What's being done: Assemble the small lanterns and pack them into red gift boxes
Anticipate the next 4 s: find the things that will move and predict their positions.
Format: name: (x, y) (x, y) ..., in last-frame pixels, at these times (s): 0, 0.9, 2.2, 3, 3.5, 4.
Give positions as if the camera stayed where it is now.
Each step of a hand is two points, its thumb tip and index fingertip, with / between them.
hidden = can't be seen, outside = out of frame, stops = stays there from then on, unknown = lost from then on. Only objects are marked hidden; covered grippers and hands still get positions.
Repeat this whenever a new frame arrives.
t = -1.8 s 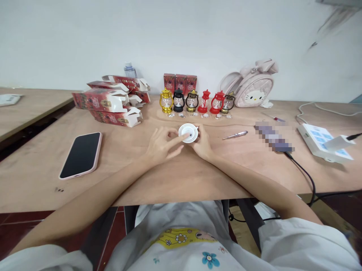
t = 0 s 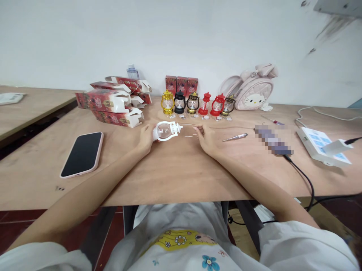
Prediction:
white mini lantern: (167, 131) (171, 133) (171, 136) (175, 135) (177, 134) (180, 131)
left hand: (156, 123)/(158, 129) (160, 127)/(163, 130) (162, 128)/(163, 132) (165, 127)/(164, 132) (180, 141)/(169, 134) (180, 139)/(169, 132)
right hand: (195, 127)/(194, 129) (191, 129)/(193, 132) (187, 133)/(188, 136) (193, 130)/(192, 133) (193, 132)/(194, 130) (184, 139)/(190, 123)

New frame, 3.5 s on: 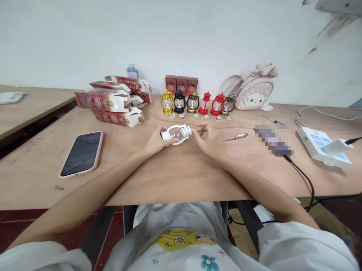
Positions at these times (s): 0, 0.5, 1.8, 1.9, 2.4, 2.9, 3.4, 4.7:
white mini lantern: (176, 134) (179, 130) (204, 122) stops
red gift box: (117, 117) (117, 117) (126, 110) (134, 107) (177, 127) (176, 126) (174, 126) (173, 127)
left hand: (179, 141)/(169, 133) (179, 139)/(169, 132) (148, 116)/(142, 115) (154, 119)/(148, 118) (179, 145)/(179, 144) (176, 142)/(179, 139) (177, 143)/(177, 142) (178, 143)/(181, 134)
right hand: (193, 132)/(194, 130) (184, 138)/(190, 123) (200, 131)/(210, 118) (193, 137)/(199, 124) (185, 140)/(186, 127) (191, 134)/(191, 130) (193, 133)/(191, 136) (187, 139)/(186, 130)

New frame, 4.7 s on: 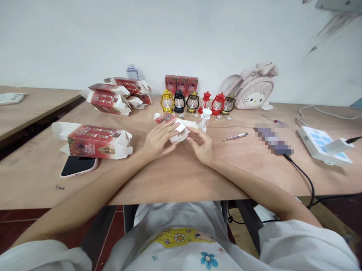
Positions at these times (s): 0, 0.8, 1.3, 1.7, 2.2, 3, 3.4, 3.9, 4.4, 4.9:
red gift box: (172, 126) (161, 130) (158, 133) (157, 133) (156, 134) (155, 134) (158, 134) (160, 135) (177, 127) (180, 125)
left hand: (178, 143)/(180, 133) (172, 141)/(175, 139) (172, 146)/(174, 145) (173, 148)/(177, 143) (172, 148)/(179, 144) (172, 148)/(177, 143) (173, 150)/(180, 147) (176, 144)/(181, 136) (178, 136)/(174, 117) (178, 136)/(178, 122)
right hand: (187, 138)/(185, 129) (183, 142)/(183, 131) (177, 149)/(179, 142) (176, 150)/(182, 146) (175, 149)/(181, 146) (175, 148)/(175, 134) (176, 149)/(175, 138) (177, 142)/(176, 134) (183, 138)/(183, 129) (186, 134)/(190, 126)

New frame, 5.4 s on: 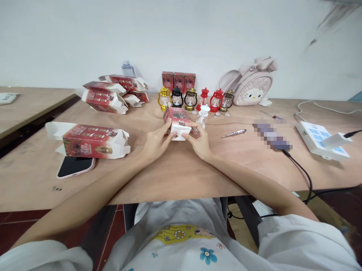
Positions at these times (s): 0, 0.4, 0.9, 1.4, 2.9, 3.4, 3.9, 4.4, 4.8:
red gift box: (178, 123) (179, 124) (179, 124) (168, 121) (191, 147) (191, 154) (173, 130) (172, 119) (176, 130)
left hand: (175, 134)/(173, 120) (174, 133)/(174, 122) (174, 132)/(173, 122) (176, 130)/(168, 120) (180, 146)/(190, 150) (182, 158)/(186, 155) (167, 132)/(171, 126) (176, 138)/(168, 118) (172, 137)/(176, 129)
right hand: (183, 134)/(186, 126) (182, 134)/(185, 127) (180, 134)/(185, 128) (181, 139)/(182, 140) unknown

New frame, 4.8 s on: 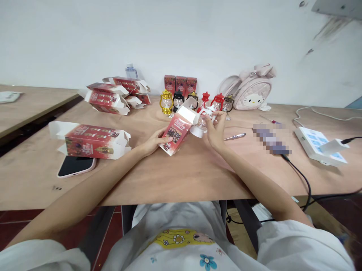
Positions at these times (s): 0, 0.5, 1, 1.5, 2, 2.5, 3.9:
white mini lantern: (203, 122) (200, 112) (182, 106) (184, 104) (172, 110) (174, 116) hidden
red gift box: (177, 132) (172, 135) (167, 134) (172, 135) (173, 135) (175, 135) (176, 137)
left hand: (174, 140)/(177, 131) (168, 131)/(171, 122) (177, 132)/(164, 117) (172, 136)/(167, 111) unknown
right hand: (207, 115)/(213, 115) (206, 102)/(211, 100) (187, 90)/(192, 90) (197, 84)/(194, 92) (170, 109)/(176, 92) (169, 120)/(169, 97) (182, 120)/(176, 99)

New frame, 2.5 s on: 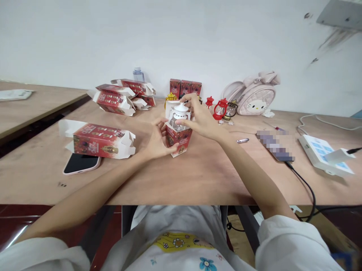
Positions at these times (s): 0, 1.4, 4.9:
red gift box: (178, 138) (180, 139) (204, 90)
left hand: (180, 145)/(168, 124) (179, 148)/(181, 129) (183, 152)/(187, 147)
right hand: (175, 122)/(176, 101) (187, 123)/(183, 103) (241, 101)/(245, 98)

